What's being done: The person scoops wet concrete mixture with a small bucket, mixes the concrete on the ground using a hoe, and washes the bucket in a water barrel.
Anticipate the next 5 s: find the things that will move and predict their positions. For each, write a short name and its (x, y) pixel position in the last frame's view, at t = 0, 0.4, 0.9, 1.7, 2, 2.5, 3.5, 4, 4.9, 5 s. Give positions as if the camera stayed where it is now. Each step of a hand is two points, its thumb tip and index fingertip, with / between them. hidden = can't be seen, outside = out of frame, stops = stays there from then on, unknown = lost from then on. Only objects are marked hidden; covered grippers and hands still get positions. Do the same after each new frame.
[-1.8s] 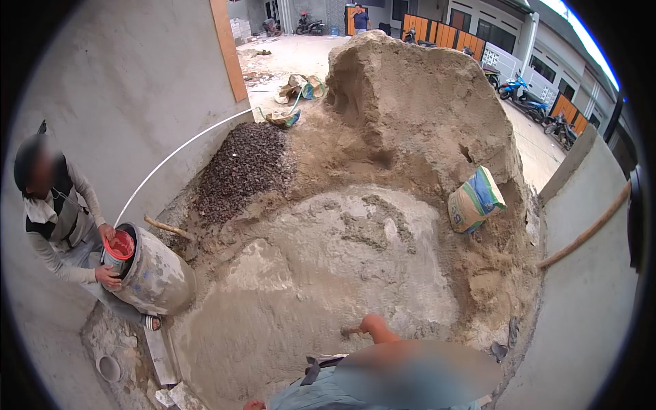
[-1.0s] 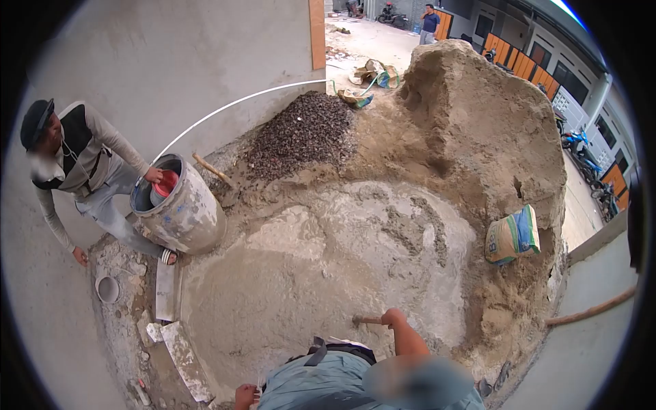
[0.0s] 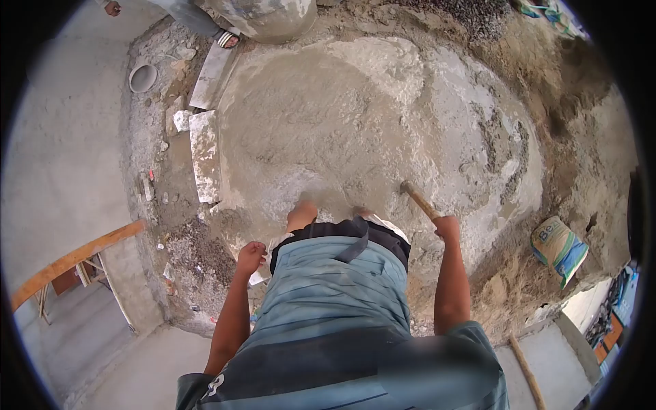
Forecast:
left hand: (263, 247)/(264, 249) (268, 245)/(269, 247) (264, 237)/(265, 238) (260, 239)/(256, 230) (261, 241)/(249, 233) (241, 195)/(230, 178) (274, 262)/(272, 260) (273, 256)/(271, 252) (267, 250)/(265, 245) (267, 252)/(265, 247)
right hand: (436, 219)/(440, 228) (436, 220)/(439, 228) (420, 228)/(424, 236) (419, 218)/(424, 218) (422, 214)/(428, 219) (365, 185)/(372, 191) (418, 212)/(419, 213) (415, 213)/(421, 215) stops

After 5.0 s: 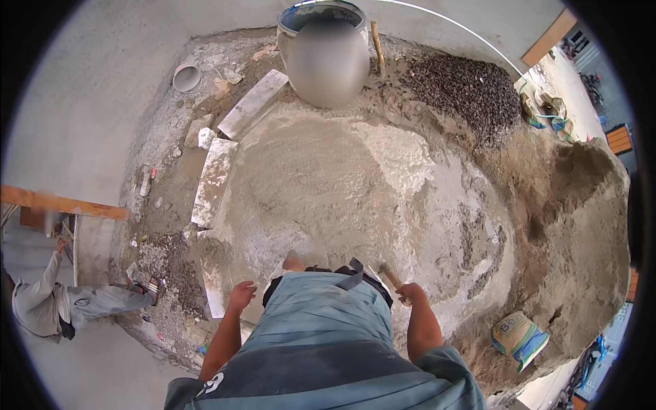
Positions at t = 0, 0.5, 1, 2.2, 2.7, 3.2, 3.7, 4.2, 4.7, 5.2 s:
left hand: (255, 288)/(253, 284) (255, 298)/(253, 294) (283, 234)/(272, 216) (279, 238)/(271, 223) unknown
right hand: (395, 291)/(399, 294) (396, 292)/(400, 294) (395, 293)/(399, 295) (352, 254)/(356, 259) unknown

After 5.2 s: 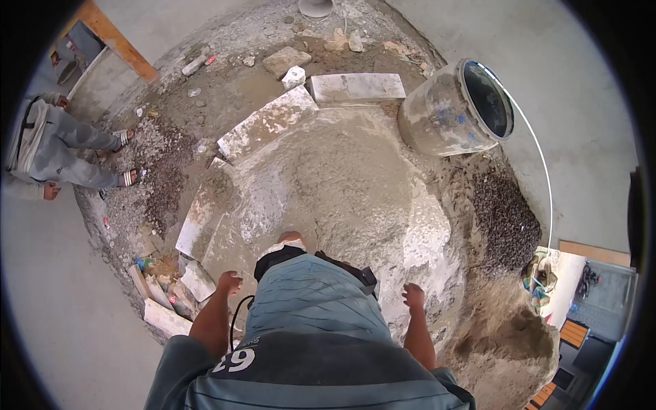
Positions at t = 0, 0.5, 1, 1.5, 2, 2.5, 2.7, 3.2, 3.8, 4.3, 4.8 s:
small red and white paint bucket: hidden hidden hidden (482, 88) (459, 94) (458, 95) (462, 99) (471, 110) (483, 124) (489, 110) hidden
left hand: (241, 280)/(237, 272) (236, 183)/(236, 172) (286, 181)/(280, 176) (474, 86)/(466, 72) (474, 83)/(469, 70) (468, 85)/(467, 70) (468, 83)/(468, 68) (467, 84)/(466, 69) (367, 167)/(352, 167) (341, 277)/(332, 282) (268, 283)/(264, 285)
right hand: (405, 285)/(407, 283) (384, 292)/(388, 290) (464, 203)/(465, 204) (485, 110)/(485, 105) (457, 118)/(455, 113) (449, 118)/(447, 115) (449, 104)/(449, 102) (446, 99)/(446, 97) (450, 102)/(452, 103) (475, 97)/(481, 95) (420, 170)/(428, 167)

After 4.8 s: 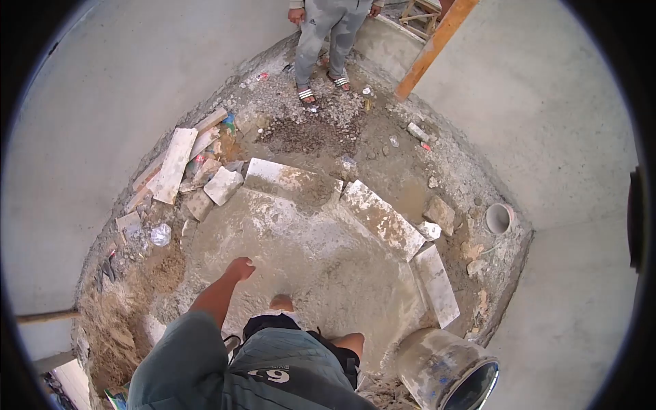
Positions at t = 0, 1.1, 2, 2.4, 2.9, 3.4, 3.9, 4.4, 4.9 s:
small red and white paint bucket: hidden outside outside outside (243, 402) outside outside stops
left hand: (253, 269)/(249, 263) (299, 313)/(301, 303) (272, 271)/(272, 266) (279, 239)/(281, 237) (324, 259)/(325, 259) (281, 245)/(281, 244) (315, 285)/(318, 282) (308, 279)/(309, 277) (317, 301)/(319, 298)
right hand: (393, 368)/(397, 372) (325, 396)/(315, 397) outside (251, 408)/(243, 403) (223, 401)/(219, 398) outside/(241, 409) outside/(234, 409) (237, 409)/(230, 402) outside/(233, 404)

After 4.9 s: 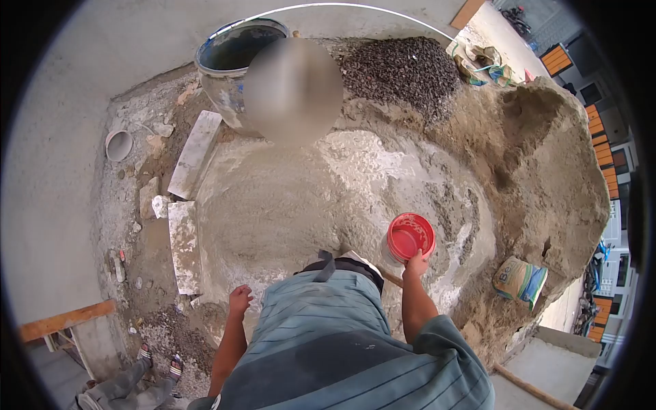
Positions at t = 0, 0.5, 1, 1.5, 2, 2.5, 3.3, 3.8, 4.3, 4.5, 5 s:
small red and white paint bucket: (409, 238) (365, 202) (287, 223) (308, 204) (314, 207) (327, 204) (308, 203) (303, 206) (389, 206) (411, 223) (414, 222)
left hand: (249, 289)/(248, 286) (253, 308)/(252, 307) (256, 316)/(255, 315) (259, 314)/(256, 313) (257, 305)/(254, 303) (258, 302)/(256, 300) (249, 312)/(247, 309) (241, 335)/(240, 332) (255, 300)/(253, 296) (260, 294)/(257, 291) (283, 303)/(280, 302)
right hand: (420, 248)/(420, 255) (376, 210)/(384, 215) (301, 219)/(308, 218) (322, 204)/(332, 204) (329, 209)/(339, 212) (340, 208)/(349, 211) (329, 219)/(327, 214) (326, 223)/(322, 217) (397, 217)/(403, 220) (417, 226)/(419, 231) (421, 222)/(424, 228)

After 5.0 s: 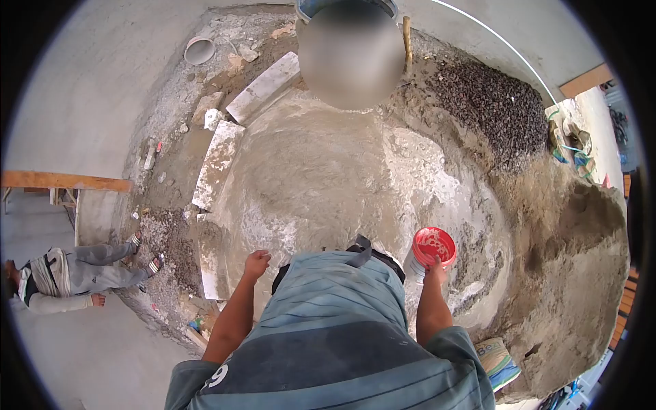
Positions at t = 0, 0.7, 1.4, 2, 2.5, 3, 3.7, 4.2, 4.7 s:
small red and white paint bucket: (430, 251) (429, 237) (426, 246) (425, 237) (422, 230) (406, 1) hidden hidden hidden
hoe with wooden handle: hidden hidden hidden hidden hidden hidden (384, 298) (399, 299) (403, 273)
left hand: (269, 255)/(268, 253) (276, 273)/(274, 270) (275, 262)/(272, 258) (274, 271)/(272, 268) (277, 279)/(268, 274) (274, 273)/(271, 271) (259, 257)/(259, 252) (290, 224)/(288, 215) (266, 310)/(262, 309)
right hand: (437, 255)/(436, 262) (436, 243)/(439, 250) (431, 252)/(432, 258) (429, 249)/(429, 251) (427, 241)/(427, 245) (449, 55)/(435, 57) (367, 318)/(368, 321) (388, 314)/(392, 320) (416, 290)/(424, 290)

